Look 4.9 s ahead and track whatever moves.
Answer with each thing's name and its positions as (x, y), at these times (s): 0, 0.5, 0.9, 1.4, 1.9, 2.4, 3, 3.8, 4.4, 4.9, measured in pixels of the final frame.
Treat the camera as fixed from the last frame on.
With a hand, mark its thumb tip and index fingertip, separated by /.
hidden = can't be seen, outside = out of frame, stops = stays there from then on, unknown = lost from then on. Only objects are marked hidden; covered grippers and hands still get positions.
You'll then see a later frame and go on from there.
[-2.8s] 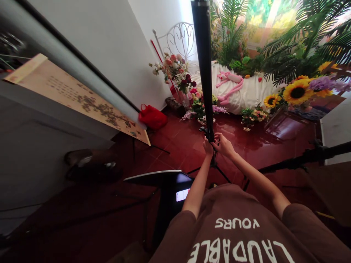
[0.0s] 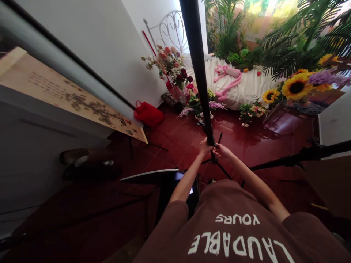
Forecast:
black telescopic light stand: (205, 102) (209, 104) (207, 109) stops
black telescopic light stand: (307, 154) (307, 154) (307, 154) (307, 154) (344, 140) (346, 142) outside outside outside outside
right hand: (216, 144)/(214, 149) (217, 143)/(214, 151) (233, 150)/(232, 156) (303, 168)/(295, 169) (301, 170)/(301, 167) (302, 171)/(304, 163) (296, 156)/(300, 153) (325, 134)/(318, 140) (307, 181)/(305, 169) (309, 170)/(303, 165)

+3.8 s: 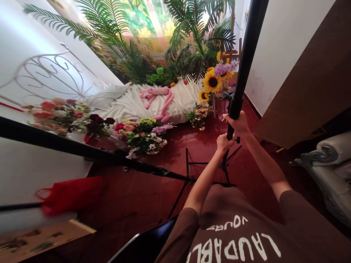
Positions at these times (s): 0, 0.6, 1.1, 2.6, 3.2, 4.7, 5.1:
black telescopic light stand: (115, 159) (115, 159) (115, 159) (115, 159) (96, 153) (88, 144) (72, 147)
black telescopic light stand: (236, 104) (236, 107) (235, 109) (221, 141) stops
left hand: (234, 135)/(231, 139) (234, 135)/(231, 139) (234, 135)/(230, 139) (183, 172)/(186, 171) (157, 167)/(153, 168) (155, 164)/(157, 166) (152, 162)/(149, 166)
right hand: (222, 113)/(224, 119) (243, 150)/(237, 141) (239, 141)/(236, 138) (208, 158)/(208, 157) (167, 174)/(169, 177) (134, 179)/(137, 170) (92, 173)/(102, 161)

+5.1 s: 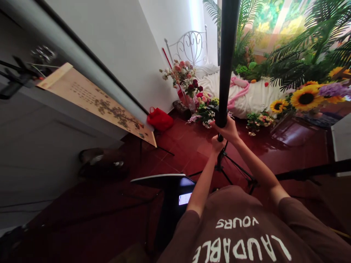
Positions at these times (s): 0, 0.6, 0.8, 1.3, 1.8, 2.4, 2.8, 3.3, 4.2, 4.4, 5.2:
black telescopic light stand: (223, 104) (223, 104) (223, 105) (222, 107) (221, 113) (219, 120) stops
black telescopic light stand: (310, 171) (310, 171) (310, 171) (310, 171) (310, 171) (310, 171) (310, 171) outside outside outside outside
right hand: (210, 123)/(215, 119) (223, 156)/(228, 155) (223, 154)/(226, 157) (223, 154)/(228, 157) (233, 162)/(235, 160) (275, 184)/(279, 184) (316, 190)/(314, 193) (318, 180)/(315, 185) (337, 183)/(346, 179) outside (330, 158)/(349, 152)

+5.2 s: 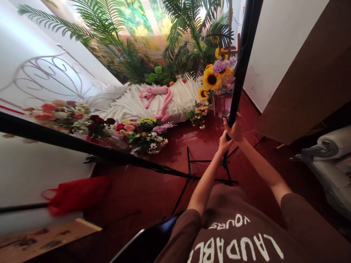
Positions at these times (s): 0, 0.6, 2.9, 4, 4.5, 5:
black telescopic light stand: (118, 156) (118, 156) (118, 156) (111, 144) (98, 147) (110, 149)
black telescopic light stand: (235, 104) (233, 108) (239, 120) stops
left hand: (235, 138)/(232, 132) (237, 136)/(232, 134) (150, 172)/(152, 166) (152, 165)/(156, 162) (157, 163)/(154, 164) (158, 164)/(154, 162)
right hand: (224, 119)/(230, 108) (239, 140)/(238, 134) (185, 165)/(188, 172) (128, 172)/(125, 152) (95, 157)/(92, 146) (125, 168)/(129, 160)

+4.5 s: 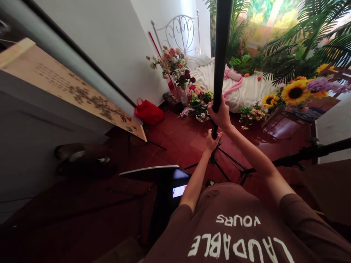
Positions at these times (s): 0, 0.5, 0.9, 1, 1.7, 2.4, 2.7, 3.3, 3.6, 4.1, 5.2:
black telescopic light stand: (217, 99) (216, 104) (215, 104) (216, 104) (216, 107) (213, 111) stops
black telescopic light stand: (307, 154) (307, 154) (307, 154) (307, 154) (307, 154) (307, 154) (321, 142) (320, 139) (324, 139) (327, 137) outside
left hand: (220, 133)/(216, 132) (218, 134)/(215, 131) (218, 135)/(217, 133) (219, 135)/(217, 133) (217, 135)/(215, 133) (258, 158)/(257, 160) (294, 165)/(292, 156) (294, 165)/(293, 158) (294, 165)/(293, 158) (288, 164)/(290, 155) (293, 160)/(290, 157)
right hand: (209, 103)/(211, 95) (208, 122)/(212, 118) (218, 149)/(223, 146) (217, 148)/(223, 148) (221, 145)/(222, 148) (283, 174)/(281, 175) (306, 167)/(300, 169) (299, 168)/(300, 166) (307, 173)/(300, 174) (295, 151)/(295, 154) (329, 145)/(327, 141)

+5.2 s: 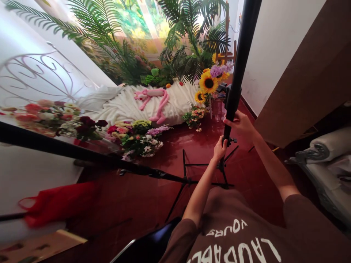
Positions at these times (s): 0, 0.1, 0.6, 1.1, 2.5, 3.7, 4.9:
black telescopic light stand: (110, 162) (110, 162) (110, 162) (110, 162) (110, 162) (95, 145) (88, 147)
black telescopic light stand: (232, 105) (232, 105) (232, 110) (232, 110) (218, 131) stops
left hand: (226, 140)/(226, 138) (226, 140)/(226, 137) (226, 140)/(226, 138) (227, 140)/(227, 138) (150, 176)/(154, 171) (146, 174)/(148, 172) (120, 168)/(122, 165)
right hand: (224, 122)/(225, 117) (228, 136)/(229, 129) (235, 139)/(234, 137) (233, 139)/(231, 139) (183, 172)/(182, 173) (162, 181)/(161, 180) (161, 177)/(163, 175)

